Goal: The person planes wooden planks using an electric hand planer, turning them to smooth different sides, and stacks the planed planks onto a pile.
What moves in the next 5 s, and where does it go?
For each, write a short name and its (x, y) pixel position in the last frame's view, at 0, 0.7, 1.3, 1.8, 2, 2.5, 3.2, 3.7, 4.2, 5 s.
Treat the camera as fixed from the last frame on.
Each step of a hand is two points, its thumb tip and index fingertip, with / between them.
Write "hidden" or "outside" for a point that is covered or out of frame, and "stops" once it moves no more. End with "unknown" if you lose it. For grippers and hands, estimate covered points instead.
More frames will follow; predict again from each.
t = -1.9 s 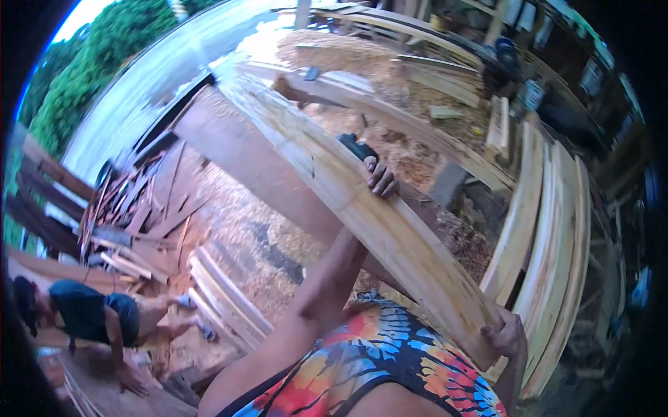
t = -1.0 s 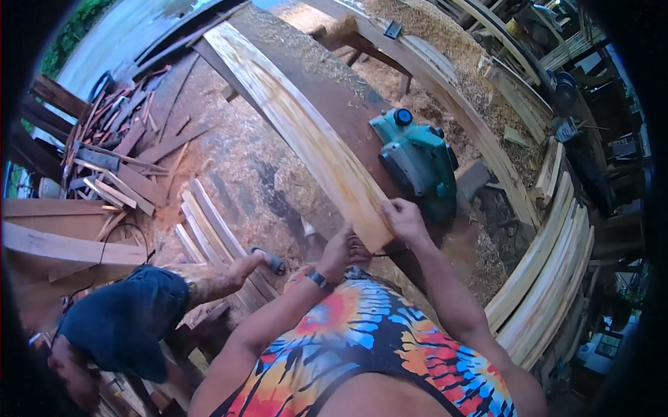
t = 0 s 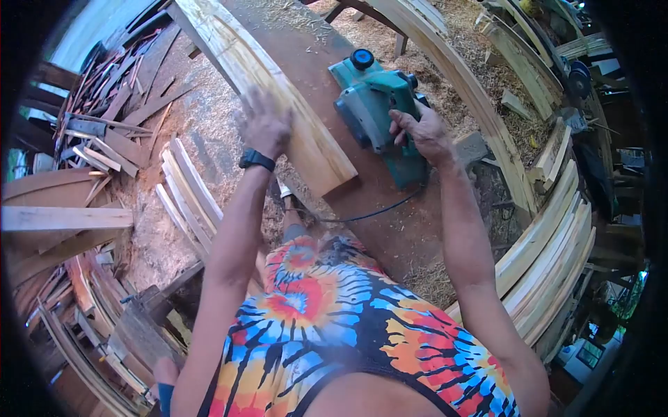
wooden plank with brown streaks: (273, 92) (259, 81) (264, 87) (259, 82) stops
teal electric hand planer: (381, 113) (384, 113) (380, 106) (357, 156) (327, 177) (283, 129) (193, 15) (237, 52) (353, 188) (235, 38)
left hand: (293, 111)/(257, 91) (299, 111)/(273, 87) (241, 31)/(216, 28) (311, 231)/(302, 203) (337, 243)/(339, 220) (305, 227)/(307, 215) (227, 131)/(227, 136) (238, 192)/(235, 194) (289, 210)/(287, 205) (237, 162)/(238, 163)
right hand: (393, 111)/(392, 113) (396, 114)/(393, 113) (400, 105)/(387, 102) (376, 161)/(364, 166) (337, 203)/(340, 196) (267, 145)/(292, 143) outside/(179, 1) (217, 20)/(224, 42) (374, 222)/(369, 224) (215, 11)/(231, 37)

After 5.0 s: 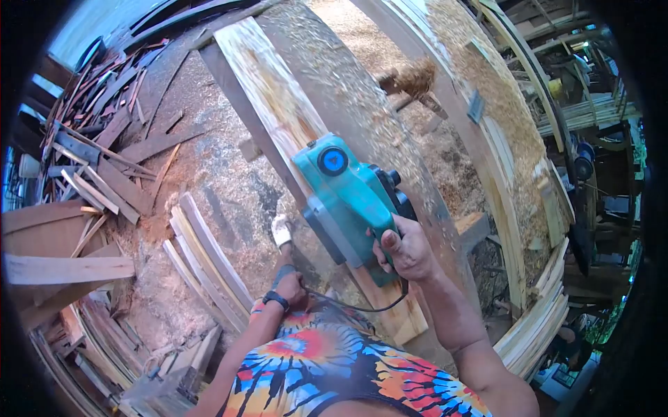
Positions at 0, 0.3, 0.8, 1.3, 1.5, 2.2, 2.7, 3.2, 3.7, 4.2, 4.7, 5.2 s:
wooden plank with brown streaks: (297, 136) (297, 136) (297, 136) (297, 136) (297, 136) (297, 136) (392, 318) (415, 366) (488, 392) (494, 391) (511, 381) (491, 394)
teal electric hand planer: (353, 203) (294, 122) (252, 43) (398, 225) (445, 292) (463, 306) stops
left hand: (303, 288)/(301, 286) (280, 260)/(273, 258) (270, 236)/(266, 236) (273, 275)/(274, 273) (304, 298)/(310, 295) (355, 339)/(355, 329) (316, 264)/(330, 259) (394, 285)/(401, 268) (467, 388)/(466, 383) (468, 380)/(466, 379) (489, 375)/(482, 381) (478, 383)/(475, 382)
right hand: (389, 236)/(370, 234) (299, 100)/(306, 131) (224, 13)/(237, 18) (402, 267)/(416, 233) (454, 320)/(458, 303) (452, 358)/(482, 344) (370, 342)/(399, 325) (388, 415)/(424, 410) outside outside (441, 413)/(458, 408) outside/(430, 416)

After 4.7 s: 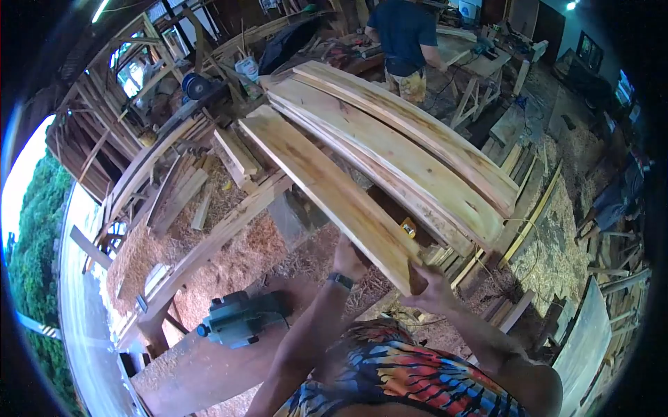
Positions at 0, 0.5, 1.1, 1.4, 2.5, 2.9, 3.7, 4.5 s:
wooden plank with brown streaks: (332, 193) (366, 218) (344, 199) (347, 199) (295, 176) (295, 176) (295, 176) hidden
pale wooden plank with dark knots: (395, 151) (395, 151) (395, 151) (396, 152) (360, 200) (243, 238) (197, 405) (175, 409)
left hand: (345, 227)/(367, 224) (369, 232)/(377, 229) (348, 204)/(339, 214) (359, 222)/(350, 228) (371, 225)/(377, 219) (230, 267)/(237, 244) (181, 395)/(186, 392) (185, 403)/(193, 400)
right hand: (407, 304)/(415, 260) (471, 283)/(440, 292) (419, 259)/(417, 261) (468, 237)/(482, 229) (436, 305)/(426, 294) (421, 292)/(408, 266) (248, 383)/(236, 381) (269, 374)/(271, 365)

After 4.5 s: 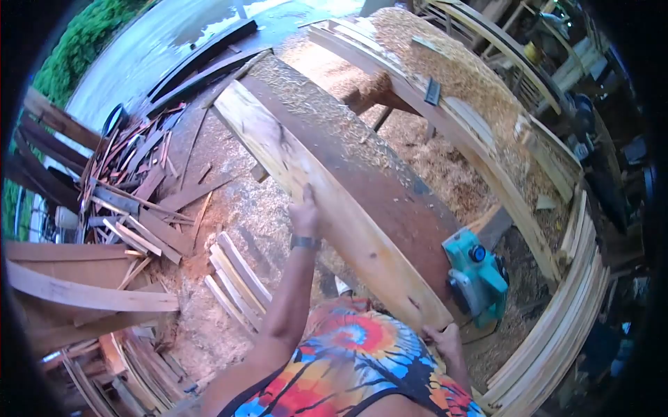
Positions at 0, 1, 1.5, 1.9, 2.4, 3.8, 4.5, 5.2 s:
teal electric hand planer: (477, 277) (475, 276) (473, 301) (427, 319) (378, 280) (418, 297) (399, 271) (279, 140)
pale wooden plank with dark knots: (329, 206) (338, 212) (315, 191) stops
left hand: (308, 184)/(308, 187) (379, 264)/(360, 272) (413, 345)/(407, 323) (399, 350)/(398, 344) (361, 312)/(358, 307) (334, 301)/(331, 292) (335, 291)/(324, 292) (289, 252)/(282, 252)
right hand: (426, 329)/(430, 323) (495, 294)/(499, 285) (497, 313)/(480, 310) (443, 358)/(441, 340) (384, 314)/(390, 298) (420, 333)/(430, 319) (406, 303)/(418, 292) (259, 133)/(275, 132)

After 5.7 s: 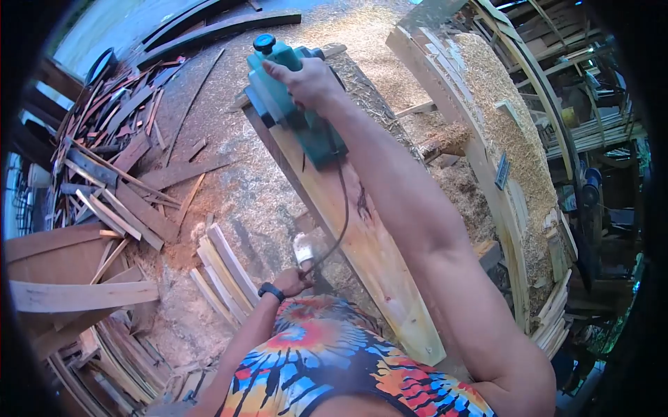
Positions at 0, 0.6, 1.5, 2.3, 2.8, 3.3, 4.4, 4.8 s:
teal electric hand planer: (292, 104) (376, 271) (310, 137) (315, 137) (334, 166) (453, 326) (473, 351) (473, 351)
pale wooden plank with dark knots: (355, 224) (355, 224) (355, 224) (355, 224) (355, 224) (355, 224) (375, 269) (368, 280)
left hand: (313, 285)/(304, 282) (308, 291)/(302, 289) (300, 281)/(289, 287) (304, 275)/(299, 273) (309, 297)/(301, 295) (361, 344)/(353, 335) (392, 332)/(388, 336) (348, 303)/(365, 302)
right hand: (270, 72)/(284, 84) (382, 312)/(394, 299) (295, 131)/(300, 118) (304, 136)/(312, 123) (334, 193)/(346, 165) (459, 355)/(466, 337) (421, 374)/(445, 359) (413, 377)/(436, 367)

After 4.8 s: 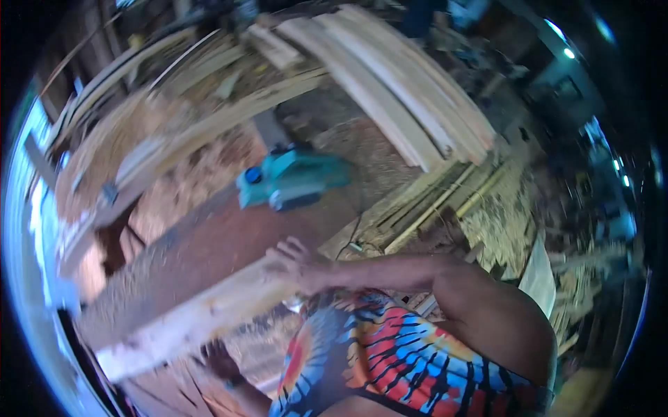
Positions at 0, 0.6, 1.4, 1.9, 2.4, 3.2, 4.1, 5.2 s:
pale wooden plank with dark knots: (209, 316) (277, 205) (408, 136) (408, 93) (387, 86) (382, 95) stops
plain tan wooden plank: (402, 83) (402, 83) (402, 83) (402, 83) (402, 83) (407, 91) (404, 94) (409, 135)
left hand: (195, 358)/(199, 341) (281, 217)/(284, 201) (418, 151)/(419, 153) (430, 127)/(436, 131) (411, 138)/(420, 143) (421, 141)/(424, 147) (414, 138)/(418, 145) (411, 106)/(419, 117)
right hand: (296, 286)/(265, 270) (424, 245)/(427, 208) (466, 249)/(481, 221) (461, 175)/(472, 145) (430, 147)/(439, 122) (474, 134)/(479, 143) (482, 139)/(482, 145) (485, 223)/(480, 221)

